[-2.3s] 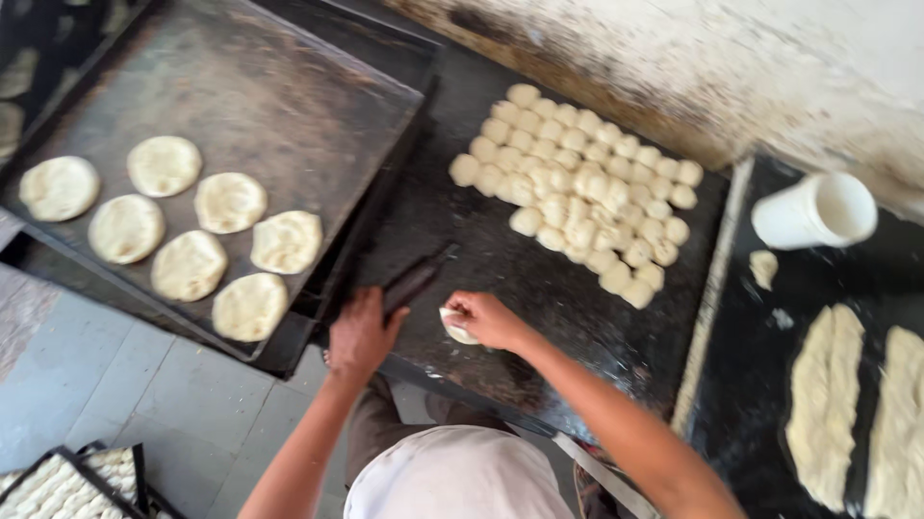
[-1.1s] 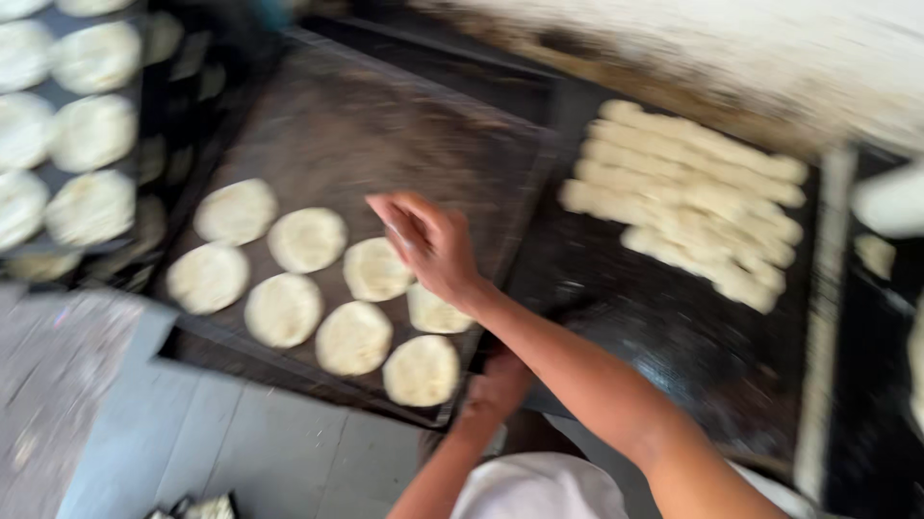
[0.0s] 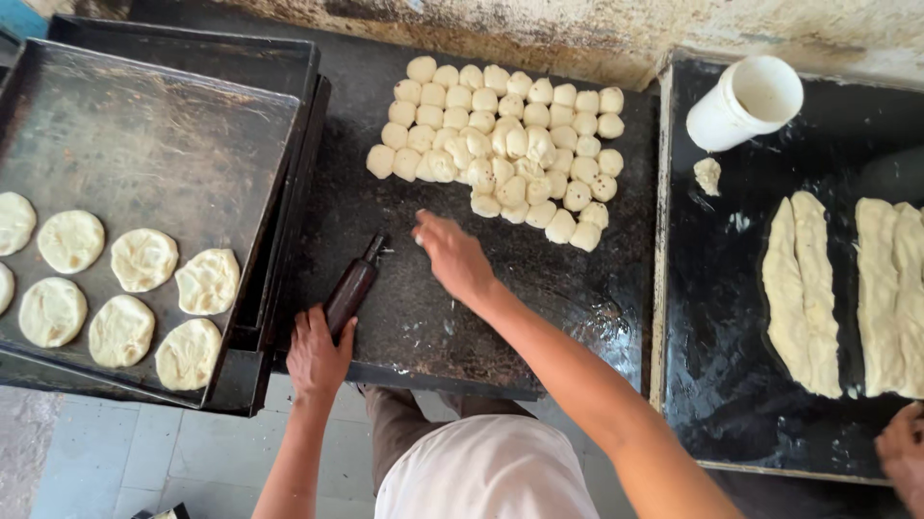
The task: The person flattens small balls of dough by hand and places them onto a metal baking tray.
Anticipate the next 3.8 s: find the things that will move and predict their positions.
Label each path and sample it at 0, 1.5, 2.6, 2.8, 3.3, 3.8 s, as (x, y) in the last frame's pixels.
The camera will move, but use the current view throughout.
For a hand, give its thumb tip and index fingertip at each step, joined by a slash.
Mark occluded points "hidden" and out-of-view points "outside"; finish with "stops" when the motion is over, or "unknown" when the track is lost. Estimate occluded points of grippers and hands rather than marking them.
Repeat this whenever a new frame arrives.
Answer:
dark wooden rolling pin: (349, 293) (349, 278) (360, 289) (358, 289) (349, 283) (375, 267)
piece of dough: (422, 236) (424, 299) (227, 214) stops
piece of dough: (380, 160) (380, 160) (389, 146) (422, 219) (410, 225) (431, 284)
left hand: (352, 319)/(318, 308) (348, 299)/(317, 290) (355, 316)/(327, 296) (353, 317)/(321, 301) (349, 307)/(317, 299) (374, 289)/(341, 274)
right hand: (429, 244)/(421, 232) (408, 290)/(412, 279) (380, 156)/(368, 140) (423, 238)/(413, 220) (411, 252)/(404, 234) (411, 323)/(414, 277)

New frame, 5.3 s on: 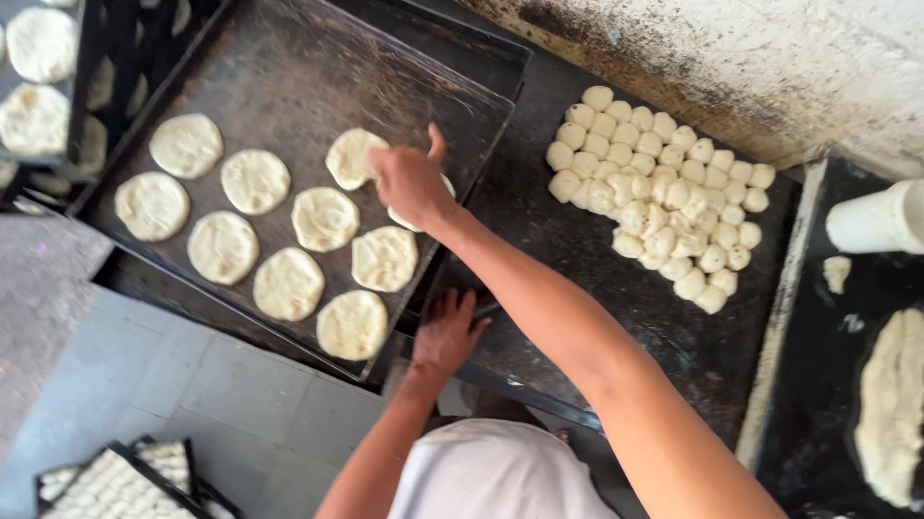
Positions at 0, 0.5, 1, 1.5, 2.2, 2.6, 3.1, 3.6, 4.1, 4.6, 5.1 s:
dark wooden rolling pin: (476, 313) (491, 301) (498, 297) (493, 289) (542, 292) (559, 290) (484, 279) (463, 304) (490, 277) (494, 283) (499, 282)
piece of dough: hidden hidden (619, 275) (542, 276) (539, 317) (541, 315) (538, 325) (289, 125) (299, 127) stops
piece of dough: (651, 257) (651, 257) (651, 257) (651, 257) (651, 257) (651, 257) (651, 257) (651, 257) (654, 255) (657, 254) (567, 265)
left hand: (486, 324)/(469, 296) (483, 325)/(463, 300) (496, 318)/(467, 298) (494, 312)/(463, 294) (535, 314)/(513, 284) (559, 309)/(536, 274) (479, 301)/(450, 275) (479, 311)/(459, 284) (472, 311)/(461, 289) (484, 309)/(457, 286) (493, 309)/(467, 288)
right hand: (371, 149)/(364, 151) (529, 264)/(532, 253) (649, 285)/(653, 266) (575, 285)/(563, 264) (577, 288)/(574, 280) (590, 270)/(589, 263) (539, 320)/(539, 309) (276, 130)/(271, 128) (422, 194)/(421, 172) (683, 266)/(682, 246) (590, 289)/(584, 270)

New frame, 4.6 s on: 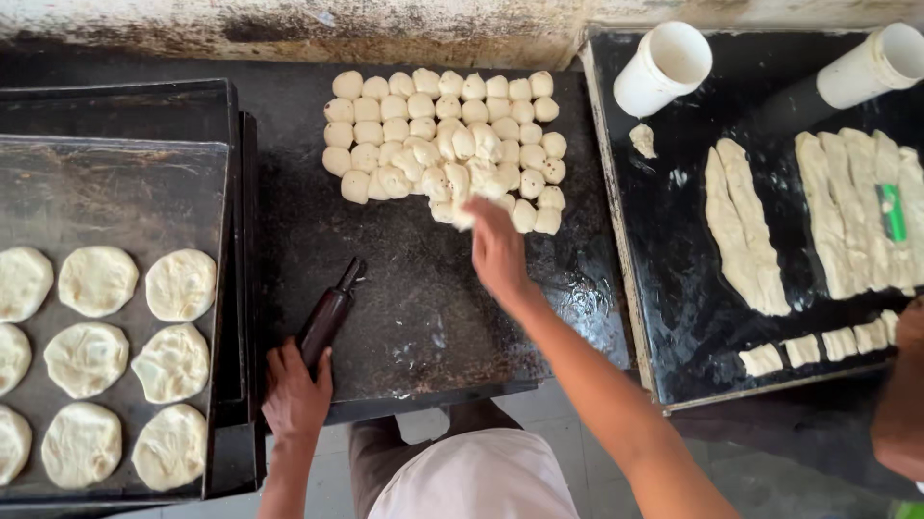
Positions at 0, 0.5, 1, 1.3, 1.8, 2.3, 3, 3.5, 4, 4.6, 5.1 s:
dark wooden rolling pin: (325, 321) (327, 320) (347, 304) (399, 319) (376, 334) (317, 319) (342, 320) (336, 319) (327, 318) (331, 321) (374, 301)
piece of dough: (468, 215) (405, 259) (404, 307) (406, 318) (417, 314) (194, 324) outside stops
piece of dough: (442, 211) (442, 211) (442, 211) (442, 211) (442, 211) (442, 211) (442, 211) (439, 258) (395, 274) (413, 317) (414, 320)
left hand: (326, 353)/(289, 344) (333, 349)/(296, 343) (354, 332)/(316, 326) (394, 334)/(362, 314) (371, 356)/(343, 332) (324, 346)/(294, 331) (340, 351)/(314, 334) (337, 349)/(301, 341) (334, 346)/(297, 340) (335, 349)/(300, 342) (384, 318)/(350, 305)
right hand: (476, 224)/(465, 207) (419, 280)/(401, 267) (383, 363)/(390, 322) (414, 260)/(411, 251) (429, 294)/(433, 269) (109, 343)/(122, 334) (289, 253)/(282, 240) (447, 287)/(442, 281) (412, 291)/(385, 280) (414, 333)/(388, 311) (403, 286)/(402, 271)

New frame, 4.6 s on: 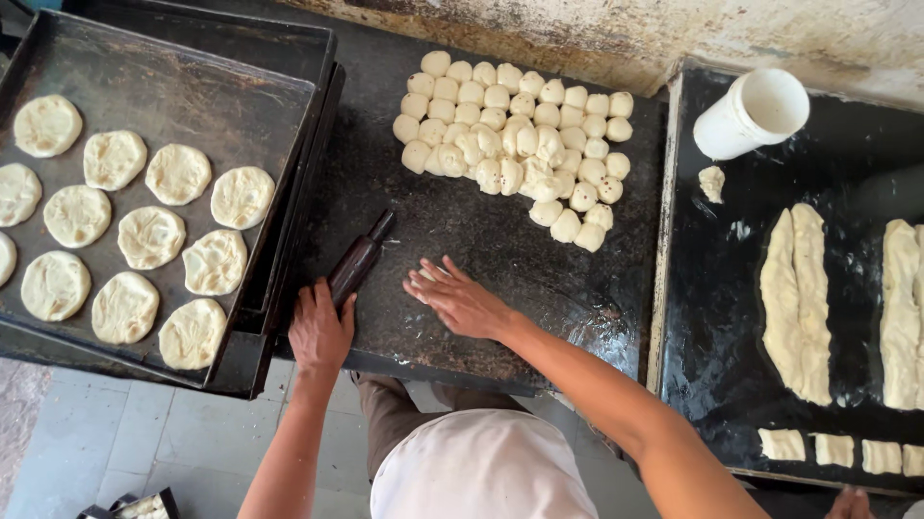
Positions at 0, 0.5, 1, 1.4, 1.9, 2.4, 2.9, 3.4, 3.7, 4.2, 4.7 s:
dark wooden rolling pin: (354, 268) (397, 259) (423, 259) (384, 293) (350, 270) (349, 271) (345, 272) (343, 270) (342, 264) (358, 280) (415, 271)
piece of dough: (430, 285) (430, 287) (432, 283) (429, 291) (245, 156) (253, 119) stops
piece of dough: (546, 211) (546, 211) (546, 211) (546, 211) (546, 211) (546, 211) (461, 262) (421, 289) (424, 246) (423, 305) (420, 296)
left hand: (351, 295)/(322, 280) (402, 279)/(375, 258) (411, 260)/(380, 250) (381, 310)/(355, 289) (347, 296)/(319, 279) (348, 297)/(321, 279) (345, 297)/(312, 283) (346, 293)/(311, 277) (346, 291)/(313, 277) (363, 298)/(325, 281) (406, 273)/(375, 244)
right hand: (427, 300)/(408, 273) (426, 252)/(430, 238) (449, 215)/(453, 219) (445, 262)/(456, 243) (262, 160)/(262, 163) (398, 240)/(400, 233) (473, 273)/(466, 259) (434, 304)/(404, 288) (434, 271)/(419, 246) (387, 357)/(386, 292) (443, 236)/(441, 229)

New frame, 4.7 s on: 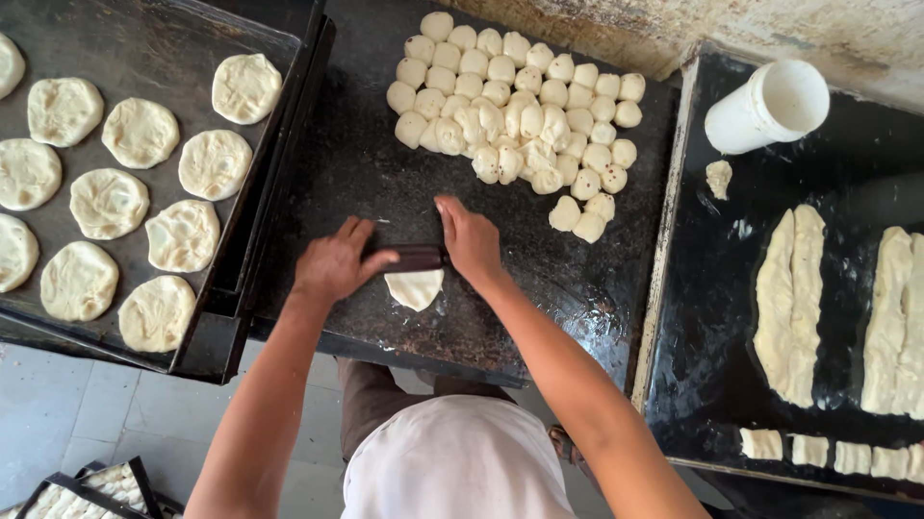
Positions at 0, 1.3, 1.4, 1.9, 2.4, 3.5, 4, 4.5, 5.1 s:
dark wooden rolling pin: (410, 259) (340, 272) (344, 272) (337, 258) (333, 251) (422, 284) (341, 244) (341, 279) (340, 254)
piece of dough: (414, 285) (146, 47) stops
piece of dough: (564, 213) (564, 213) (564, 213) (521, 201) (437, 208) (439, 276) (408, 288) (69, 27) (69, 27)
piece of dough: (589, 226) (589, 226) (589, 226) (589, 226) (589, 226) (589, 226) (589, 226) (589, 226) (587, 203)
left hand: (401, 262)/(370, 228) (343, 285)/(317, 260) (341, 289)/(318, 277) (335, 284)/(297, 265) (336, 277)/(300, 262) (425, 305)/(402, 263) (339, 269)/(306, 251) (350, 286)/(326, 260) (337, 277)/(301, 256)
right hand: (442, 224)/(440, 216) (186, 126)/(151, 95) (272, 170)/(261, 148) (531, 218)/(528, 198) (448, 235)/(430, 214) (464, 248)/(460, 237) (363, 283)/(362, 274) outside (563, 211)/(575, 186)

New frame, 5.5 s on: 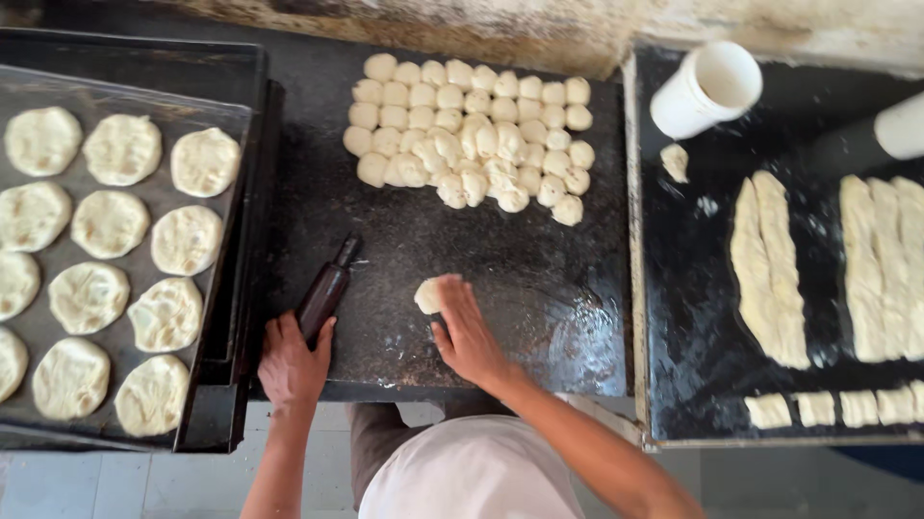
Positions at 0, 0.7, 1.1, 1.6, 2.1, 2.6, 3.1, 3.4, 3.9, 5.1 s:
dark wooden rolling pin: (322, 298) (349, 301) (399, 300) (374, 309) (183, 365) hidden hidden hidden hidden hidden
metal baking tray: (84, 257) (84, 257) (84, 257) (84, 257) (84, 257) (84, 257) (78, 267) outside outside outside
piece of dough: (186, 239) (186, 239) (186, 239) (186, 239) (186, 239) (186, 239) (174, 219) outside outside hidden
piece of dough: (110, 222) (110, 222) (110, 222) (110, 222) (110, 222) (110, 222) (110, 203) outside outside outside
piece of dough: (32, 216) (32, 216) (32, 216) (32, 216) (32, 216) (32, 216) (44, 196) outside outside outside
piece of dough: (205, 161) (205, 161) (205, 161) (205, 161) (205, 161) (205, 161) (190, 144) outside outside hidden
piece of dough: (123, 148) (123, 148) (123, 148) (123, 148) (123, 148) (123, 148) (97, 139) outside outside hidden
piece of dough: (42, 141) (42, 141) (42, 141) (42, 141) (42, 141) (42, 141) (52, 127) outside outside outside
piece of dough: (432, 296) (410, 312) (405, 300) (410, 299) (161, 310) outside outside outside outside outside
left hand: (333, 316)/(293, 315) (352, 319)/(315, 306) (394, 315)/(365, 293) (374, 326)/(345, 301) (179, 456)/(123, 457) outside outside outside outside outside
right hand: (430, 318)/(428, 281) (376, 359)/(384, 297) (415, 244)/(422, 249) (436, 283)/(442, 258) (158, 281)/(158, 274) outside (170, 290)/(214, 283) outside outside outside

